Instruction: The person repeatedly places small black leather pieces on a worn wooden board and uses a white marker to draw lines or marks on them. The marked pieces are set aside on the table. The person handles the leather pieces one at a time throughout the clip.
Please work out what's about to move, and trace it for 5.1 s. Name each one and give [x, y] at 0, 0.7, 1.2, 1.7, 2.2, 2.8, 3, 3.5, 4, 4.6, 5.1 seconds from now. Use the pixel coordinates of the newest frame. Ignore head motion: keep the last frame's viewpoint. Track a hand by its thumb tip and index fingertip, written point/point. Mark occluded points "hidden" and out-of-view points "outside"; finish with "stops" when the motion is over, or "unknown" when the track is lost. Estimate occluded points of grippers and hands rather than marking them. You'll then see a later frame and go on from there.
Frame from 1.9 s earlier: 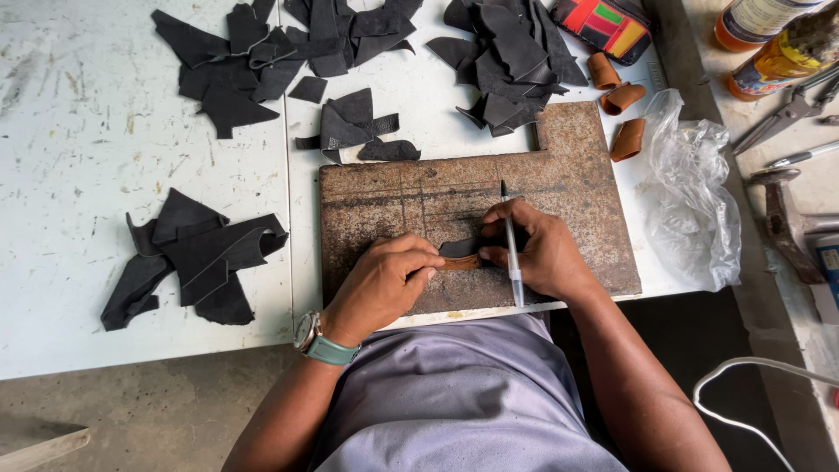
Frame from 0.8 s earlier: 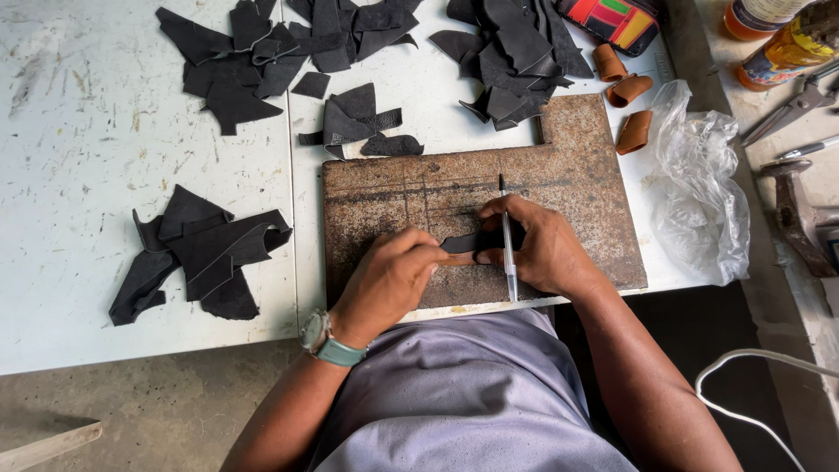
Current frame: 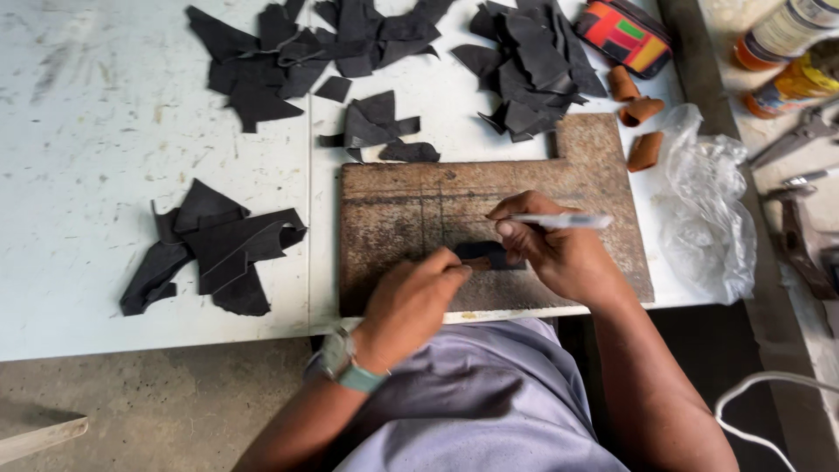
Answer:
white marker pen: [551, 220] [530, 259] [536, 249] [523, 235] [518, 254] [518, 257] [515, 256] [516, 256] [515, 259] [512, 261] [472, 216]
long pointed black leather piece: [482, 253] [485, 246] [484, 254] [482, 254] [472, 245] [473, 245] [471, 245] [469, 244] [469, 246] [466, 249] [444, 259]
left hand: [448, 284]/[466, 270] [459, 267]/[466, 255] [495, 290]/[478, 263] [464, 284]/[458, 269] [451, 255]/[460, 232] [456, 259]/[460, 238] [452, 256]/[460, 233] [452, 253]/[456, 231] [451, 253]/[451, 239] [480, 298]/[470, 277] [494, 316]/[482, 297]
right hand: [506, 231]/[499, 224] [494, 258]/[501, 229] [506, 232]/[502, 216] [494, 230]/[485, 221] [489, 255]/[494, 239] [489, 257]/[494, 241] [486, 254]/[493, 240] [487, 255]/[492, 239] [485, 261]/[492, 243] [493, 258]/[494, 239] [452, 246]/[457, 239]

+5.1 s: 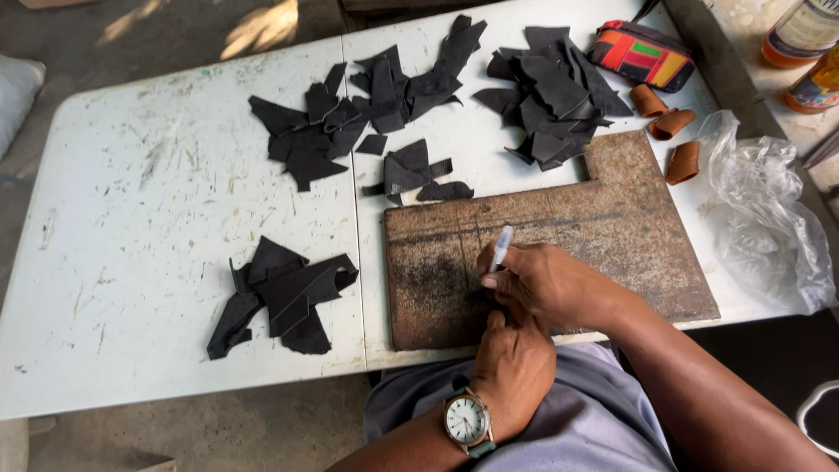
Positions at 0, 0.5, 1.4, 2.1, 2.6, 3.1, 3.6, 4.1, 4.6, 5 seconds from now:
white marker pen: [499, 254] [487, 268] [515, 250] [492, 253] [505, 246] [539, 254] [538, 264] [548, 257] [540, 263] [567, 242]
brown leather template strip: hidden hidden hidden hidden hidden hidden hidden hidden [483, 282] [469, 262]
long pointed black leather piece: [482, 296] [497, 308] [491, 291] [486, 293] [488, 293] [505, 286] [504, 283] [503, 278] [513, 288] [508, 249]
left hand: [538, 348]/[524, 330] [536, 351]/[527, 349] [517, 343]/[505, 305] [514, 342]/[507, 306] [518, 342]/[509, 311] [507, 331]/[511, 308] [503, 331]/[505, 293] [510, 323]/[500, 298] [477, 292]/[466, 292] [478, 285]/[471, 282]
right hand: [484, 283]/[489, 276] [480, 290]/[482, 279] [501, 275]/[504, 268] [487, 278]/[498, 270] [489, 275]/[494, 267] [522, 276]/[528, 266] [528, 284]/[526, 272] [535, 293]/[536, 285] [544, 286]/[547, 272] [535, 268]/[543, 265]

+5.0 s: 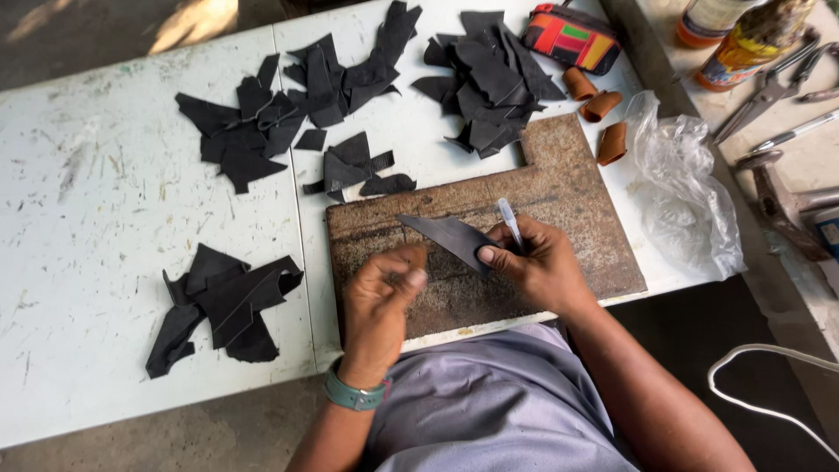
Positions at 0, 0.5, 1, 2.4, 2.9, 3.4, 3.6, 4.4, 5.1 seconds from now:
white marker pen: [511, 227] [521, 234] [494, 254] [500, 260] [494, 270] [487, 268] [493, 263] [550, 227] [486, 352]
brown leather template strip: [412, 257] [462, 249] [383, 275] [465, 291] [482, 289] [477, 289] stops
long pointed black leather piece: [454, 239] [463, 233] [475, 292] [471, 300] [478, 304] [478, 302] [473, 304] stops
left hand: [422, 280]/[415, 277] [455, 262]/[446, 260] [362, 282]/[368, 264] [457, 285]/[453, 265] [466, 290]/[457, 292] [467, 291]/[455, 293] [461, 291]/[456, 285] [463, 294]/[457, 294] [461, 294]/[458, 286]
right hand: [481, 256]/[489, 252] [490, 272]/[485, 268] [499, 273]/[492, 266] [508, 283]/[497, 260] [506, 287]/[493, 270] [493, 284]/[494, 269] [495, 283]/[495, 265] [523, 249]/[517, 236] [520, 338]/[495, 277]

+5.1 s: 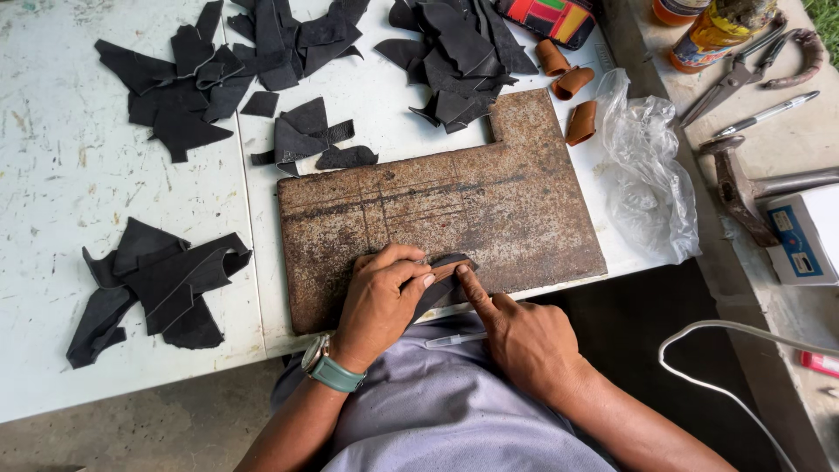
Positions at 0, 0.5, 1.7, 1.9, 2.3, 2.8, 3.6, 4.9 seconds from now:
white marker pen: [454, 340] [454, 340] [438, 251] [436, 250] [438, 248] [445, 249] [472, 232] [468, 226]
left hand: [431, 279]/[428, 270] [437, 281]/[455, 268] [503, 326]/[498, 317] [500, 328]/[497, 318] [503, 327]/[499, 320] [501, 327]/[494, 321] [491, 324]/[478, 307] [487, 323]/[471, 296]
right hand: [492, 322]/[467, 259] [495, 326]/[469, 261] [434, 276]/[433, 266] [431, 275]/[430, 266] [431, 271]/[431, 263] [436, 272]/[435, 267] [448, 261]/[452, 249] [445, 257]/[449, 248]

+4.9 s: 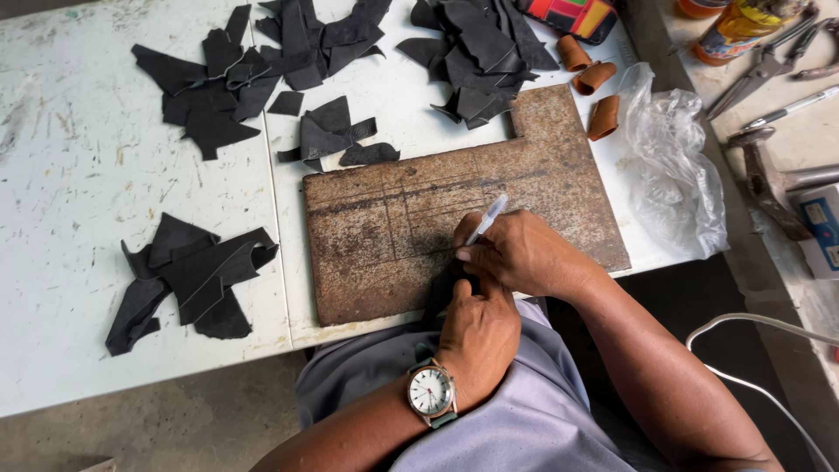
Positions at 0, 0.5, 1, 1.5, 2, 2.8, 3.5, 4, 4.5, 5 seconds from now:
white marker pen: [484, 223] [467, 227] [505, 215] [517, 229] [519, 238] [501, 242] [486, 231] [526, 190] [589, 158] [554, 153]
brown leather template strip: hidden hidden hidden hidden hidden hidden [463, 265] [500, 207] [547, 174] [512, 176]
long pointed black leather piece: [444, 285] [437, 286] [452, 273] [480, 270] [451, 286] [439, 290] [450, 285] [452, 275] [446, 271] [160, 270]
left hand: [500, 320]/[484, 293] [488, 308]/[471, 273] [487, 307]/[477, 285] [458, 270]/[480, 258] [444, 268]/[471, 262] [447, 270]/[469, 257] [450, 270]/[446, 258] [443, 264]/[436, 233] [438, 262]/[426, 237] [181, 266]/[151, 243]
right hand: [461, 254]/[464, 245] [466, 257]/[471, 244] [484, 247]/[487, 238] [496, 253]/[496, 243] [490, 266]/[492, 252] [481, 265]/[482, 255] [486, 261]/[495, 246] [516, 216]/[509, 212] [560, 188]/[553, 181] [531, 189]/[520, 181]

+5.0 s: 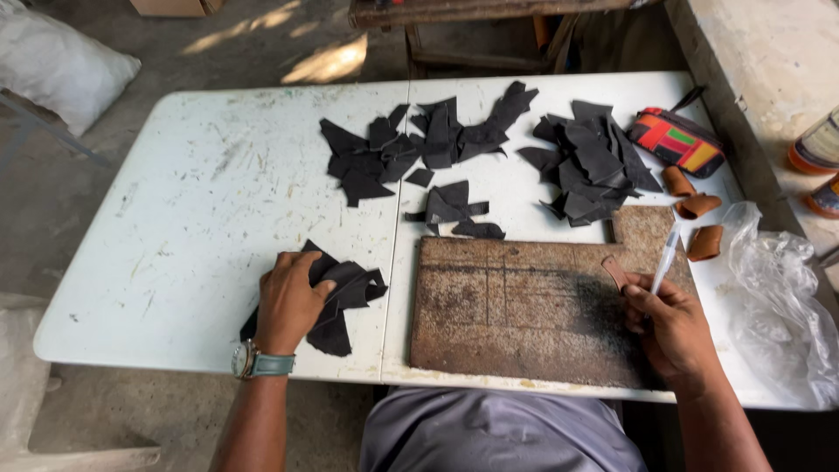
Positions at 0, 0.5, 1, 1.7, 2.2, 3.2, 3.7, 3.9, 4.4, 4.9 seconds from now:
white marker pen: [663, 262] [669, 266] [672, 264] [670, 302] [671, 299] [609, 327] [592, 326] [592, 323] [590, 328] [569, 324]
brown leather template strip: [616, 274] [619, 278] [622, 277] [622, 321] [531, 338] [531, 332] [531, 335] [537, 334] [540, 337] [537, 330]
long pointed black leather piece: [328, 273] [352, 278] stops
black leather piece with tab: [362, 187] [366, 182] [360, 171] [544, 322] [544, 322] [547, 318] stops
left hand: [332, 276]/[318, 254] [374, 187]/[343, 180] [335, 163]/[335, 154] [539, 285]/[541, 273] [521, 347]/[521, 330] [516, 343]/[516, 308] [514, 336]/[514, 298] [519, 342]/[534, 325] [519, 341]/[530, 333] [523, 334]/[526, 324]
right hand: [634, 289]/[624, 280] [639, 294]/[627, 285] [639, 292]/[627, 283] [643, 327]/[635, 320] [674, 289]/[642, 283] [571, 337]/[580, 307] [552, 341]/[569, 304] [572, 319]/[573, 291] [565, 329]/[567, 312] [556, 333]/[562, 310]

